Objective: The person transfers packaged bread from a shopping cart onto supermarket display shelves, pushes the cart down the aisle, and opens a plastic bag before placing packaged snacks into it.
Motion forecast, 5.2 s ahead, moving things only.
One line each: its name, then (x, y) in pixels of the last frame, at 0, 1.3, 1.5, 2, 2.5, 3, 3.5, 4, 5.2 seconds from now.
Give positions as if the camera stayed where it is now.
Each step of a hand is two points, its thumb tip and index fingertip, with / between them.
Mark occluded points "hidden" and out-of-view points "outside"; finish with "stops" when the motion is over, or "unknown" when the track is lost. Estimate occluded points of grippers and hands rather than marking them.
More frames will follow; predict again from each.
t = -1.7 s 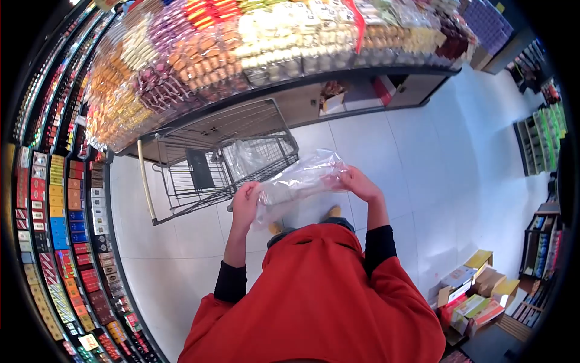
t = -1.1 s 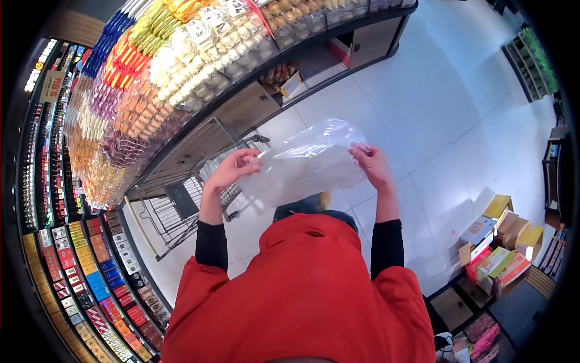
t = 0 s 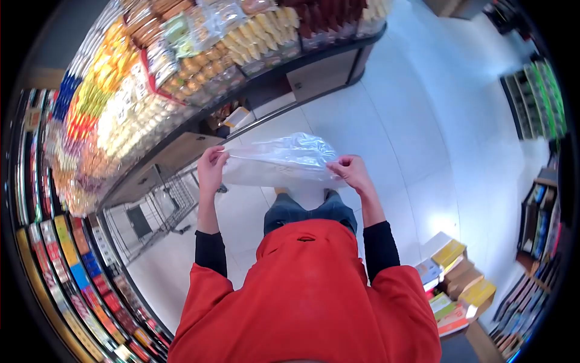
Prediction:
clear plastic bag: (283, 163) (283, 179) (249, 157) (284, 186) (311, 194) (302, 127) (272, 138) (340, 199) (384, 181)
left hand: (226, 155)/(224, 149) (258, 190)/(261, 190) (208, 178)/(210, 179) (264, 188)/(264, 187) (297, 191)/(297, 191) (318, 164)/(316, 163) (307, 208)/(306, 213) (300, 254)/(296, 259) (362, 182)/(361, 181)
right hand: (328, 166)/(331, 170) (311, 153)/(315, 151) (285, 137)/(288, 129) (291, 159)/(293, 157) (318, 175)/(319, 172) (343, 145)/(341, 142) (362, 143)/(363, 139) (406, 130)/(405, 123) (394, 155)/(392, 156)

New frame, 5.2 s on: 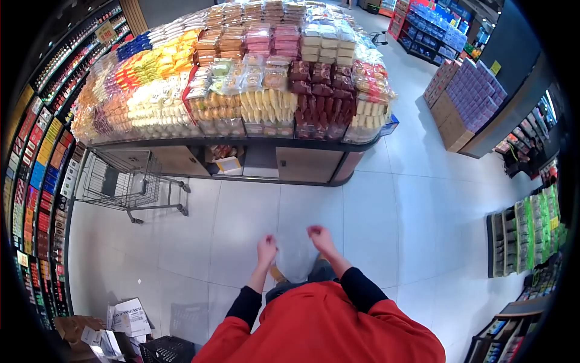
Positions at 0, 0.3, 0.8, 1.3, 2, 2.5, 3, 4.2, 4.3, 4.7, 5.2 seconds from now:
clear plastic bag: (294, 247) (327, 162) (380, 224) (408, 151) (415, 158) (414, 145) (425, 147) (437, 118) (436, 111) (425, 82) (417, 69)
left hand: (274, 238)/(275, 239) (315, 191)/(311, 187) (369, 210)/(366, 213) (397, 177)/(397, 176) (403, 149)/(401, 151) (408, 154)/(406, 155) (419, 151)/(418, 150) (440, 114)/(432, 108) (438, 109)/(431, 103) (427, 77)/(420, 73) (421, 63)/(415, 60)
right hand: (309, 229)/(310, 231) (380, 182)/(382, 177) (394, 210)/(392, 210) (422, 179)/(421, 176) (421, 148)/(419, 150) (417, 132)/(415, 135) (421, 132)/(420, 132) (441, 120)/(439, 120) (439, 111)/(436, 111) (433, 83)/(431, 83) (421, 66)/(419, 66)

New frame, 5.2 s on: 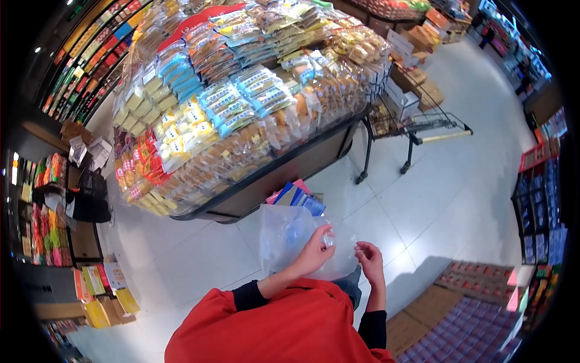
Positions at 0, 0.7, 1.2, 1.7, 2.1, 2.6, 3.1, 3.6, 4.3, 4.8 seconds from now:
clear plastic bag: (299, 242) (442, 203) (513, 141) (511, 105) (487, 81) (453, 48) (432, 33) (422, 28) (428, 34) (433, 40)
left hand: (332, 248)/(331, 226) (465, 203)/(456, 199) (525, 150)/(524, 141) (506, 104)/(505, 97) (486, 86)/(483, 79) (454, 55)/(451, 49) (434, 41)/(431, 36) (430, 36)/(426, 34) (436, 43)/(432, 41) (440, 47)/(437, 47)
right hand: (359, 252)/(359, 245) (463, 188)/(459, 187) (529, 137)/(529, 136) (512, 96)/(512, 95) (485, 73)/(484, 71) (458, 45)/(454, 43) (429, 25)/(426, 24) (420, 23)/(418, 23) (424, 24)/(422, 24) (431, 35)/(429, 36)

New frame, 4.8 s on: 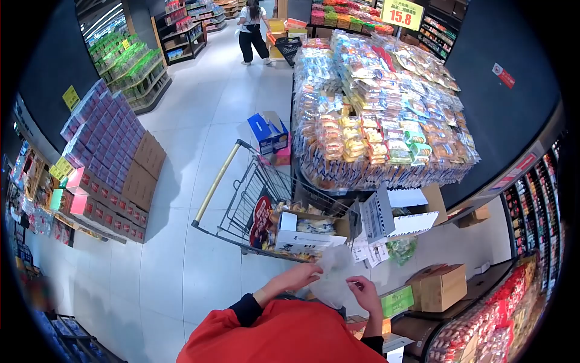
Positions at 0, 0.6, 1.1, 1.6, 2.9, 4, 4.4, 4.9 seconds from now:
clear plastic bag: (337, 277) (275, 277) (166, 222) (172, 137) (191, 97) (264, 54) hidden hidden
left hand: (316, 279)/(320, 273) (256, 276)/(257, 274) (130, 206)/(132, 206) (147, 133)/(149, 129) (194, 92)/(193, 94) (268, 51)/(267, 52) (277, 50)/(276, 51) (316, 45)/(314, 46)
right hand: (350, 285)/(349, 280) (283, 279)/(278, 274) (219, 244)/(224, 239) (214, 181)/(216, 183) (226, 119)/(224, 122) (279, 55)/(281, 58) (302, 50)/(303, 52) (311, 63)/(311, 65)

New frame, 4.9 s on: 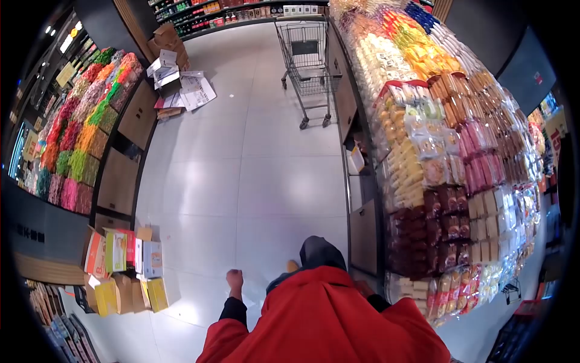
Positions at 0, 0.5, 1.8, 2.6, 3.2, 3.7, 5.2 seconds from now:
clear plastic bag: hidden hidden hidden (219, 44) (241, 21) hidden (272, 20)
wire shopping cart with a cream handle: (307, 65) (307, 65) (306, 63) (313, 68) (296, 58) (279, 53) (263, 70)
left hand: (240, 269)/(239, 271) (218, 200)/(219, 200) (221, 75)/(220, 77) (226, 43)/(226, 44) (246, 21)/(247, 21) (260, 15)/(261, 16) (271, 18)/(273, 20)
right hand: (349, 289)/(351, 288) (313, 193)/(316, 196) (280, 19)/(279, 22) (290, 18)/(287, 21) (281, 17)/(278, 18) (279, 10)/(276, 13) (260, 21)/(259, 22)

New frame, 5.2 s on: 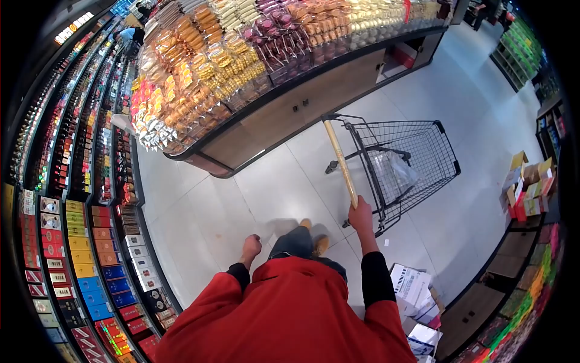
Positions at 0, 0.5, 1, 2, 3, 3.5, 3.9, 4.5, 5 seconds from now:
clear plastic bag: (260, 240) (305, 191) (349, 140) (426, 92) (451, 85) (460, 87) (466, 70) hidden hidden
wire shopping cart with a cream handle: (394, 171) (416, 128) (441, 101) (467, 73) (488, 61) (487, 52) (486, 48) (487, 41) (480, 33)
left hand: (257, 242)/(259, 239) (300, 211)/(298, 212) (353, 148)/(353, 149) (432, 95)/(431, 95) (458, 93)/(456, 94) (465, 91)/(464, 93) (468, 71)/(467, 72) (482, 73)/(481, 74) (478, 66)/(478, 68)
right hand: (353, 203)/(356, 203) (392, 169)/(394, 167) (426, 134)/(427, 132) (468, 97)/(467, 99) (492, 81)/(491, 81) (499, 74)/(498, 75) (501, 71)/(502, 73) (501, 60)/(501, 62) (497, 52)/(498, 53)

